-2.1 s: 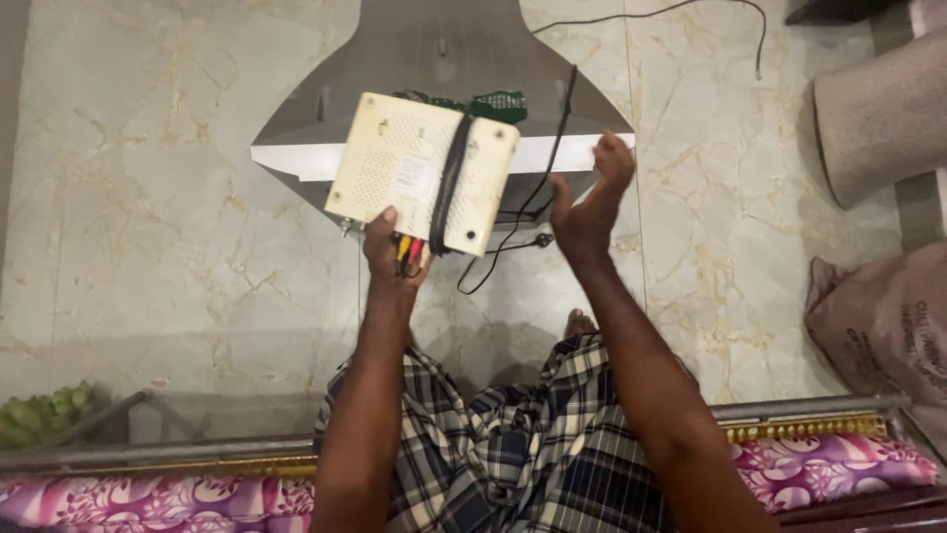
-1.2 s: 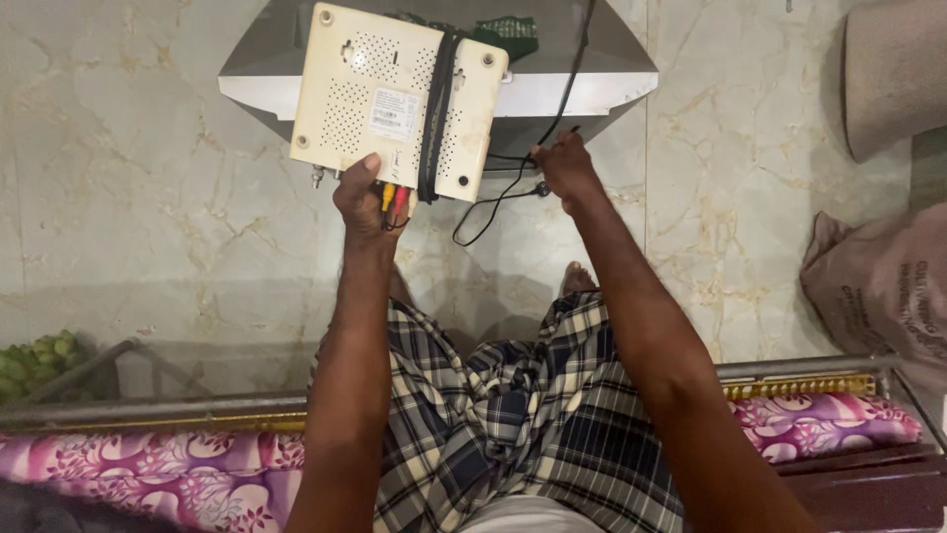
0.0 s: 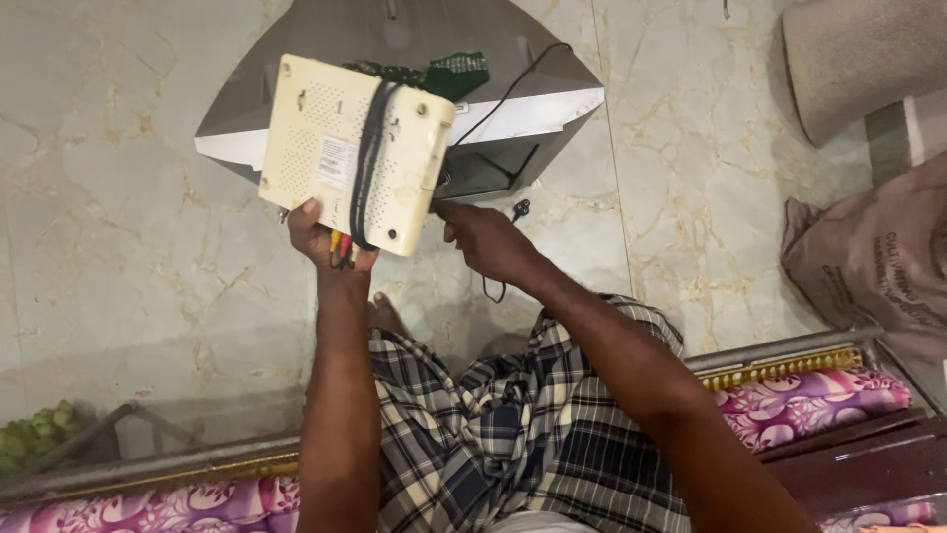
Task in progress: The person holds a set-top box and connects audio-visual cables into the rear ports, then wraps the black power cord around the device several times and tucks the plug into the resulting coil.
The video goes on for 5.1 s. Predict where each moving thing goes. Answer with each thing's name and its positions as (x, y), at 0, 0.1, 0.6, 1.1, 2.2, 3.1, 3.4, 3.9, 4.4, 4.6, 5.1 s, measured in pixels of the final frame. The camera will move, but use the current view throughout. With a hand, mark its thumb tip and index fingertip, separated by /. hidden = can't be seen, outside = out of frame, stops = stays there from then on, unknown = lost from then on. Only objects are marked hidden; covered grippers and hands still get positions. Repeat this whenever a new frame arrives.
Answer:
cream set-top box with AV cable: (355, 152) (368, 156) (415, 163) (426, 174) (430, 175) (433, 187) (418, 181) (385, 155) (398, 147) stops
black power cord: (466, 139) (474, 138) (510, 94) (527, 126) (556, 111) (569, 160) (535, 195) (472, 233) (454, 250) stops
left hand: (312, 203)/(325, 143) (322, 205)/(338, 145) (361, 205)/(381, 154) (370, 211)/(393, 159) (370, 214)/(398, 164) (386, 225)/(412, 200) (379, 220)/(397, 183) (363, 200)/(383, 164) (403, 226)/(396, 163) (401, 238)/(389, 156) (403, 240)/(388, 155)
right hand: (463, 233)/(436, 195) (467, 242)/(430, 210) (468, 248)/(453, 240) (468, 235)/(459, 214) (543, 134)/(533, 120) (655, 100)/(633, 89) (588, 107)/(555, 89) (514, 143)/(492, 140) (479, 166)/(469, 161) (484, 158)/(465, 152) (487, 159)/(471, 157)

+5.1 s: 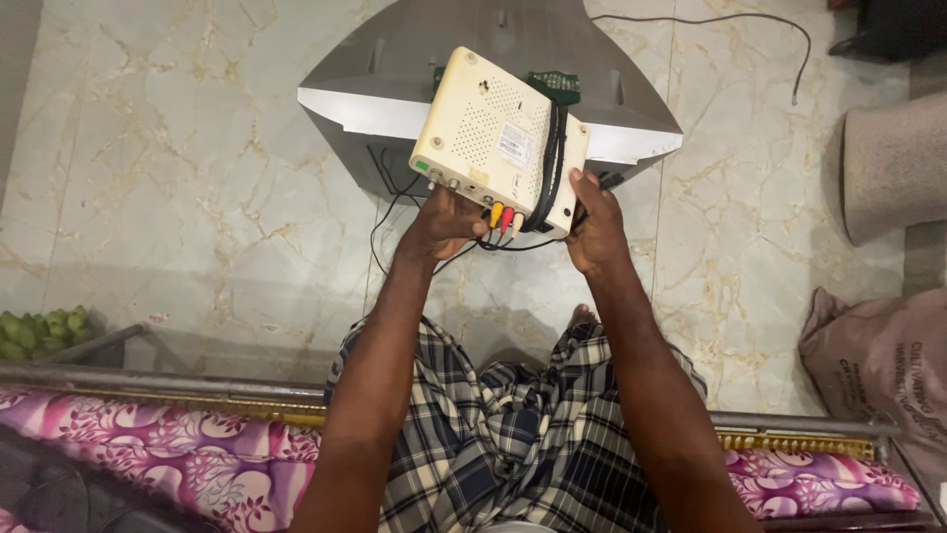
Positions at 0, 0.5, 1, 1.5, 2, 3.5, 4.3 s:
cream set-top box with AV cable: (500, 142) (498, 143) (493, 137) (461, 132) (437, 122) (434, 118) (444, 121)
black power cord: (525, 247) (523, 248) (527, 241) (525, 233) (505, 233) (490, 234) (488, 233)
left hand: (483, 228)/(483, 148) (452, 220)/(477, 144) (451, 198)/(487, 168) (446, 171)/(466, 154) (428, 155)/(449, 131) (441, 157)/(448, 132) (461, 158)/(463, 147)
right hand: (577, 174)/(558, 168) (577, 173)/(557, 170) (564, 173)/(555, 159) (580, 164)/(573, 151) (525, 206)/(515, 193) (508, 208)/(513, 191) (509, 207)/(517, 197)

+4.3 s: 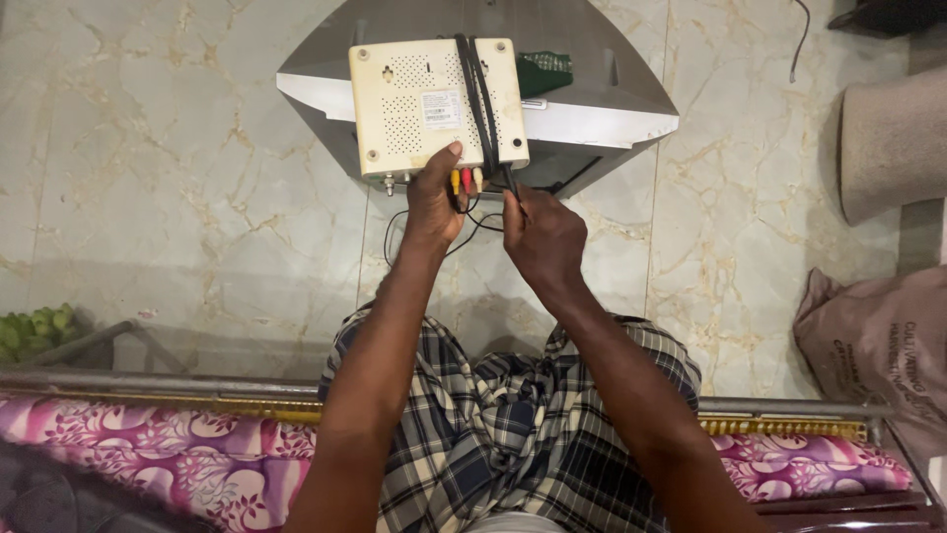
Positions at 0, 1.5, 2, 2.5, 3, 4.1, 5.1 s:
cream set-top box with AV cable: (438, 108) (448, 110) (459, 112) (496, 122) (503, 144) (522, 138) (524, 117)
black power cord: (485, 224) (496, 225) (527, 240) (542, 247) (535, 245) (577, 221) (563, 193)
left hand: (457, 146)/(459, 134) (476, 158)/(468, 137) (472, 160)/(480, 151) (491, 185)/(500, 157) (467, 166)/(411, 109) (499, 166)/(475, 122) (500, 139)/(477, 105)
right hand: (507, 196)/(514, 186) (518, 190)/(525, 202) (543, 164)/(528, 164) (564, 157)/(545, 168) (575, 157)/(559, 166) (616, 136)/(596, 111) (603, 118)/(615, 102)

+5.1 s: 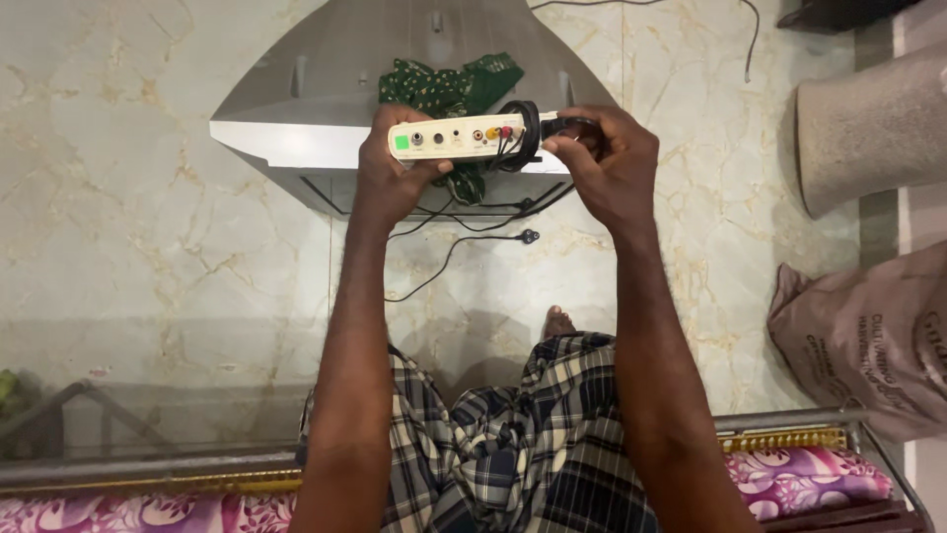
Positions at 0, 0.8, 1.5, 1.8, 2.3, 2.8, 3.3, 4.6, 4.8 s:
cream set-top box with AV cable: (473, 138) (471, 130) (473, 128) (476, 129) (485, 134) (487, 130) (482, 130) (493, 164) (497, 161)
black power cord: (521, 215) (514, 208) (506, 204) (506, 204) (517, 204) (530, 205) (522, 204) (556, 240) (561, 243)
left hand: (451, 160)/(423, 126) (449, 159)/(423, 125) (453, 156)/(424, 124) (452, 156)/(426, 126) (459, 161)/(435, 129) (453, 159)/(428, 127) (455, 157)/(428, 127) (460, 193)/(463, 176) (463, 201)/(470, 187)
right hand: (554, 136)/(566, 118) (553, 104)/(567, 113) (560, 95)/(581, 131) (560, 98)/(580, 127) (562, 98)/(579, 117) (585, 101)/(589, 98) (561, 105)/(576, 124) (596, 149)/(570, 162) (593, 158)/(569, 170)

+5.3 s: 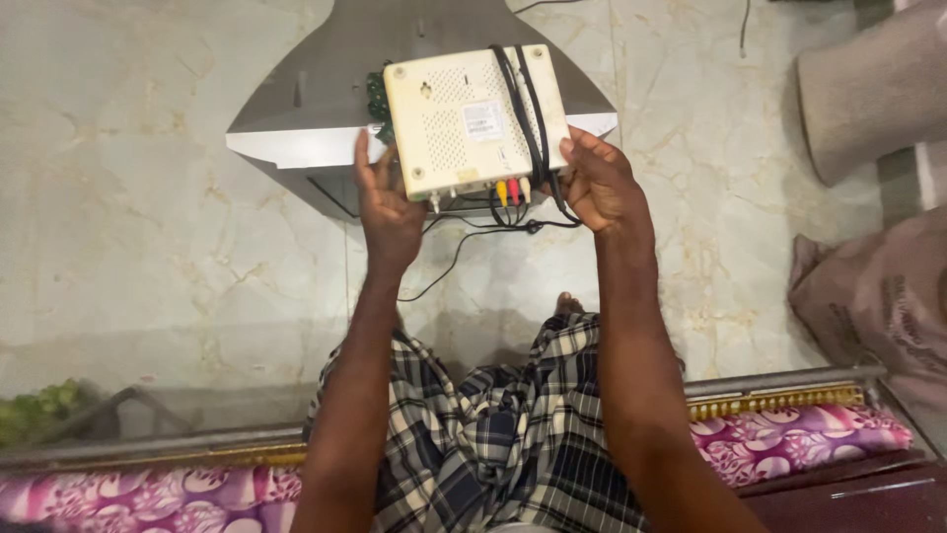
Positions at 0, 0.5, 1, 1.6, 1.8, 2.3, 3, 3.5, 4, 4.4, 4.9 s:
cream set-top box with AV cable: (476, 121) (428, 152) (373, 112) (376, 101) (372, 93) (429, 117) (469, 193) (471, 199) (426, 131) (388, 109) (373, 106)
black power cord: (540, 225) (537, 220) (516, 202) (476, 214) (455, 228) (501, 200) (514, 136) (465, 220) (460, 178) (434, 156) (412, 145)
left hand: (430, 182)/(357, 132) (399, 202)/(410, 170) (358, 170)/(356, 137) (376, 162)/(344, 126) (380, 161)/(345, 126) (406, 175)/(376, 130) (418, 221)/(421, 178) (406, 224)/(424, 177) (384, 185)/(393, 141) (361, 169)/(364, 130) (359, 162)/(334, 124)
right hand: (564, 143)/(548, 127) (522, 158)/(507, 131) (508, 219)/(511, 216) (466, 233)/(472, 235) (454, 223)/(443, 184) (472, 212)/(460, 181) (526, 129)/(514, 113) (495, 157)/(485, 154) (488, 190)/(481, 185) (446, 211)/(443, 208) (462, 224)/(452, 219)

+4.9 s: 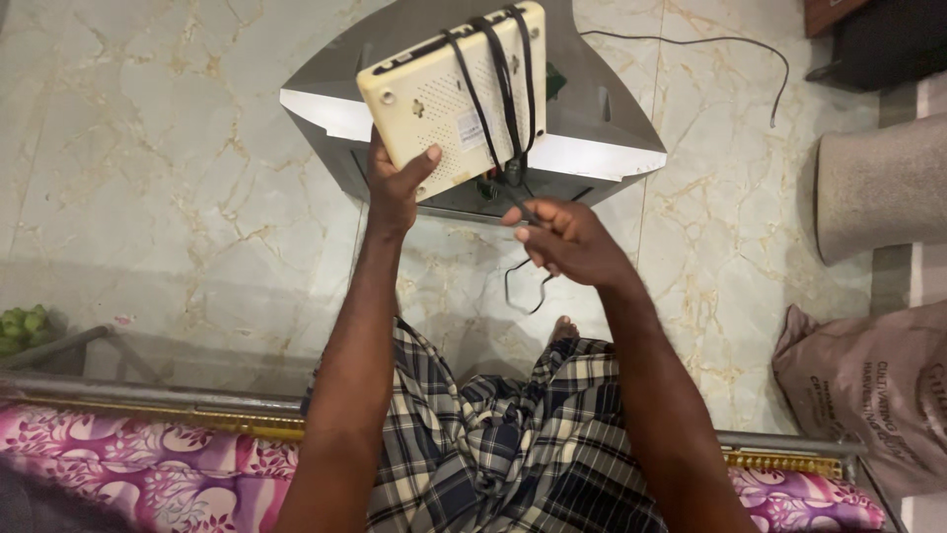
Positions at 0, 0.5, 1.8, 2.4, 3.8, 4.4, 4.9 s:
cream set-top box with AV cable: (457, 99) (508, 163) (529, 211) (476, 103) (506, 181) (521, 239) (526, 247)
black power cord: (488, 145) (526, 183) (494, 210) (467, 119) (526, 202) (517, 248) (495, 237)
left hand: (432, 150)/(412, 108) (467, 190)/(462, 139) (456, 209)/(489, 174) (425, 142)/(439, 118) (472, 196)/(475, 155) (475, 232)/(490, 202) (456, 229)/(486, 205)
right hand: (522, 231)/(509, 224) (556, 187)/(570, 183) (543, 205)/(535, 195) (485, 217)/(479, 207) (552, 197)/(573, 180) (575, 188)/(564, 182) (544, 204)/(532, 200)

